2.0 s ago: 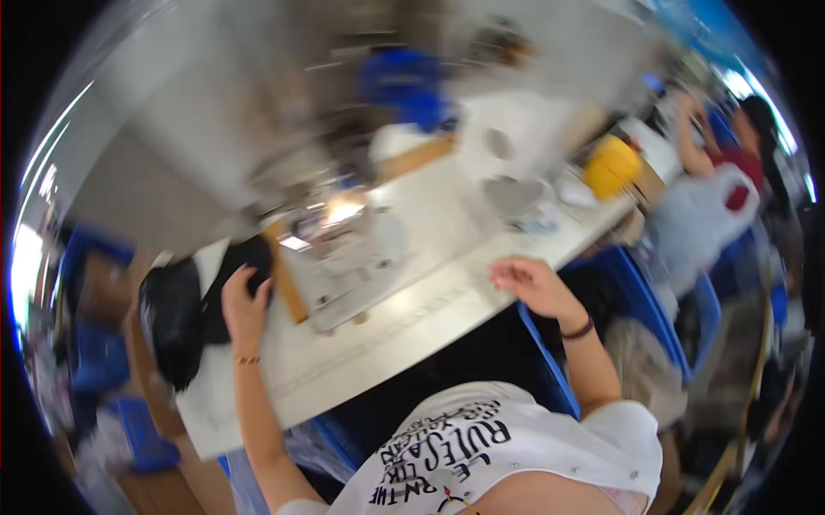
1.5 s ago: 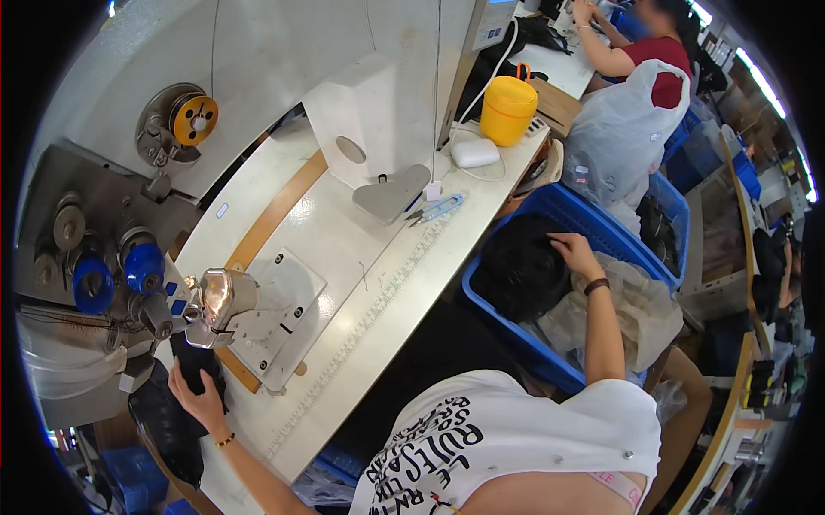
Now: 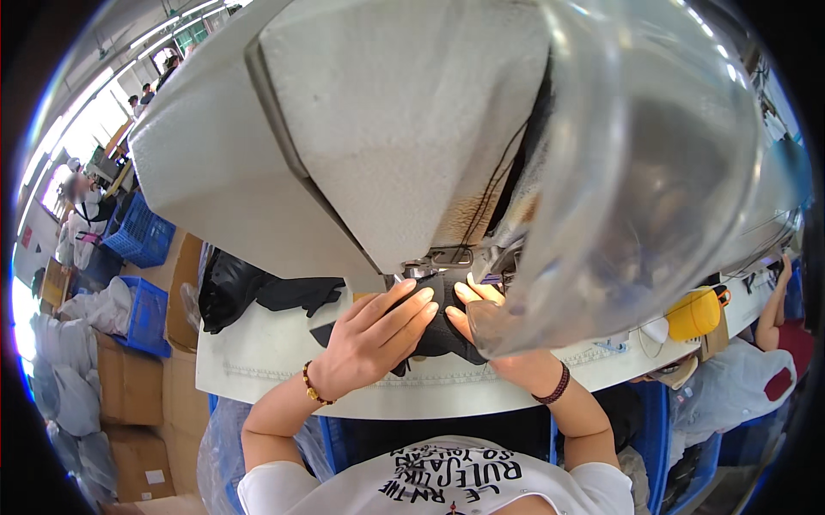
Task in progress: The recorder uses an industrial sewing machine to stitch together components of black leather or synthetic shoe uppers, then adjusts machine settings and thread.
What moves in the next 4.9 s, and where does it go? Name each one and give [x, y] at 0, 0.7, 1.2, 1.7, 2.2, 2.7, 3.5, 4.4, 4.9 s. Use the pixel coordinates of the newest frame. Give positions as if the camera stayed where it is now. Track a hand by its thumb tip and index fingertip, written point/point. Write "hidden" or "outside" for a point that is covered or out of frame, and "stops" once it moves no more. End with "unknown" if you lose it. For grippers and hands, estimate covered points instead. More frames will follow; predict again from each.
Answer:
black shoe upper: [436, 322] [428, 331] [424, 326] [425, 324] [416, 319] [421, 329] [441, 339] [438, 334] [441, 315]
flat black shoe panel: [374, 322] [375, 326] [333, 316] [340, 310] [374, 333] [333, 321] hidden hidden hidden
left hand: [409, 331]/[429, 309] [405, 319]/[429, 294] [404, 313]/[430, 290] [406, 308]/[431, 289] [392, 294]/[413, 280] [400, 312]/[420, 291] [437, 315]/[447, 296] [426, 345]/[433, 319] [431, 337]/[438, 320]
right hand: [465, 326]/[460, 317] [475, 334]/[457, 309] [471, 330]/[454, 306] [482, 326]/[462, 309] [478, 329]/[464, 314] [493, 327]/[465, 307] [493, 277]/[484, 256] [459, 350]/[468, 313] [465, 349]/[474, 324]

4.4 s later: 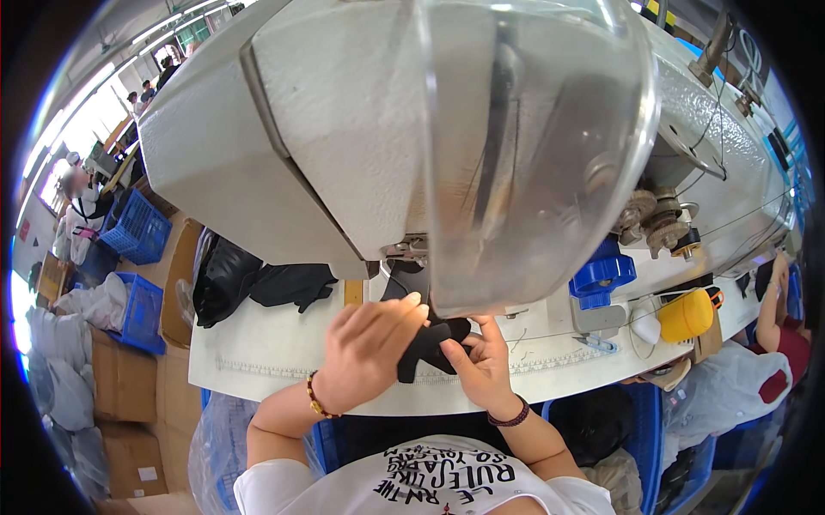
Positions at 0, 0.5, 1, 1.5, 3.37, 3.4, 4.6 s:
black shoe upper: [425, 328] [428, 310] [426, 313] [419, 311] [438, 284] [438, 284] [429, 309]
left hand: [412, 339]/[420, 313] [418, 332]/[425, 314] [394, 335]/[412, 278] [416, 347]/[432, 324] [419, 311]/[432, 284] [421, 313]/[434, 286] [374, 298]/[417, 279]
right hand: [446, 345]/[455, 309] [452, 345]/[461, 320] [457, 330]/[463, 298] [458, 336]/[465, 313] [432, 313]/[433, 301] [431, 314]/[431, 300] [478, 318]/[470, 303]

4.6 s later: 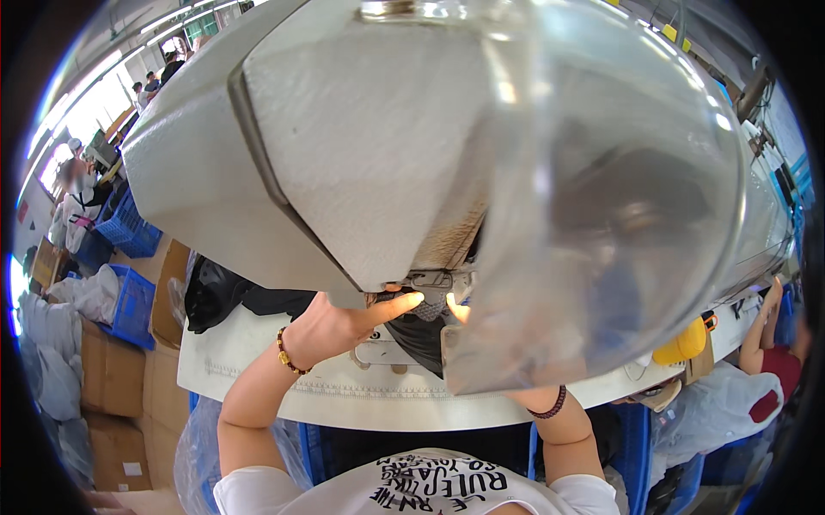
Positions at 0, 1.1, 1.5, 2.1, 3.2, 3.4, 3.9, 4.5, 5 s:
black shoe upper: [423, 328] [416, 345] [416, 351] [419, 347] [403, 317] [405, 322] [415, 327] [371, 336] [419, 343]
left hand: [368, 315]/[412, 298] [393, 328]/[408, 314] [399, 325]/[410, 309] [404, 324]/[409, 301] [376, 322]/[398, 302] [381, 318]/[408, 300] [387, 315]/[416, 300] [364, 313]/[387, 295] [405, 343]/[424, 324]
right hand: [472, 340]/[465, 325] [458, 350]/[453, 335] [446, 360]/[451, 318] [432, 359]/[443, 340] [480, 314]/[483, 300] [481, 329]/[483, 314] [477, 294]/[477, 283] [459, 340]/[458, 329] [476, 335]/[464, 316]

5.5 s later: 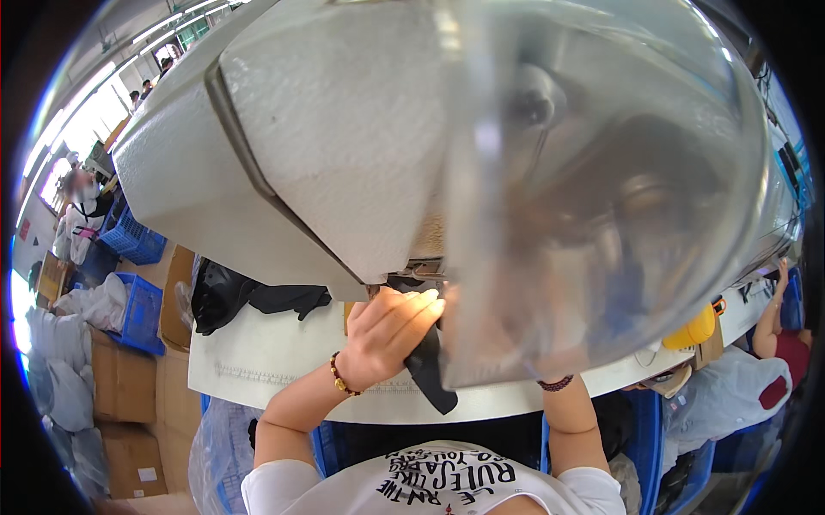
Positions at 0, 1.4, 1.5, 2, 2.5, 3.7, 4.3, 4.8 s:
black shoe upper: [424, 341] [416, 352] [416, 350] [390, 327] [384, 323] [395, 313] hidden hidden
left hand: [414, 323]/[429, 302] [397, 339]/[413, 321] [395, 337]/[411, 321] [383, 318]/[410, 301] [378, 312]/[412, 289] [427, 343]/[429, 326] [413, 326]/[403, 312] [403, 307]/[402, 298]
right hand: [475, 325]/[462, 305] [483, 322]/[471, 301] [482, 323]/[471, 302] [477, 327]/[467, 312] [461, 327]/[447, 310] [475, 321]/[464, 309] [464, 326]/[450, 306] [458, 327]/[456, 316]

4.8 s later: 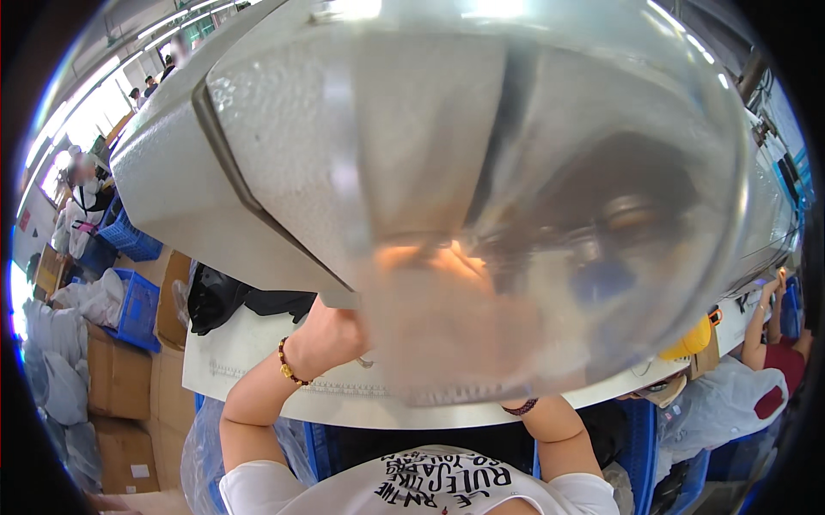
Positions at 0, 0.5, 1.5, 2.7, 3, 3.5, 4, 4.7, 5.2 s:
black shoe upper: hidden [411, 312] [392, 299] [424, 335] [422, 335] [421, 323] [431, 320] [401, 324] [379, 327]
left hand: [398, 313]/[397, 304] [401, 314]/[396, 310] [331, 269]/[339, 248] [397, 326]/[418, 304] [388, 329]/[410, 309] [391, 351]/[408, 312] [432, 356]/[427, 314] [403, 351]/[420, 329] [434, 359]/[432, 361]
right hand: [453, 334]/[450, 323] [448, 335]/[438, 306] [437, 340]/[432, 310] [451, 332]/[445, 321] [448, 331]/[446, 310] [463, 335]/[457, 324] [480, 315]/[475, 302] [464, 329]/[453, 315] [477, 306]/[468, 288]

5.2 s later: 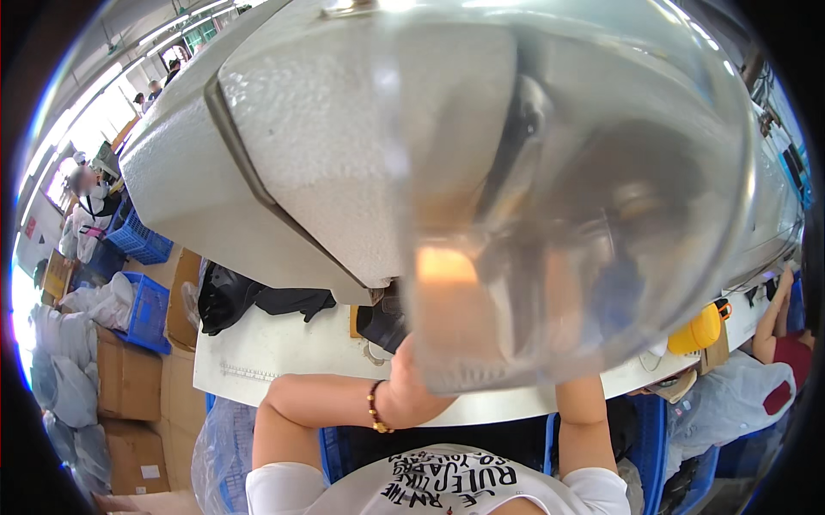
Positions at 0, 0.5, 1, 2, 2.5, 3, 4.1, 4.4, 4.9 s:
black shoe upper: [389, 324] [398, 315] [407, 296] [421, 302] [442, 332] [445, 329] [450, 339] [451, 346] [456, 344]
left hand: [444, 355]/[443, 358] [441, 351]/[438, 343] [430, 334]/[432, 312] [432, 338]/[446, 316] [416, 342]/[433, 311] [404, 324]/[428, 295] [399, 341]/[414, 330] [399, 347]/[414, 337] [402, 332]/[418, 319]
right hand: [487, 302]/[478, 284] [485, 307]/[485, 279] [487, 327]/[477, 317] [493, 325]/[494, 295] [469, 353]/[467, 338] [465, 342]/[467, 335] [475, 355]/[480, 330] [481, 357]/[482, 343] [479, 338]/[483, 325]

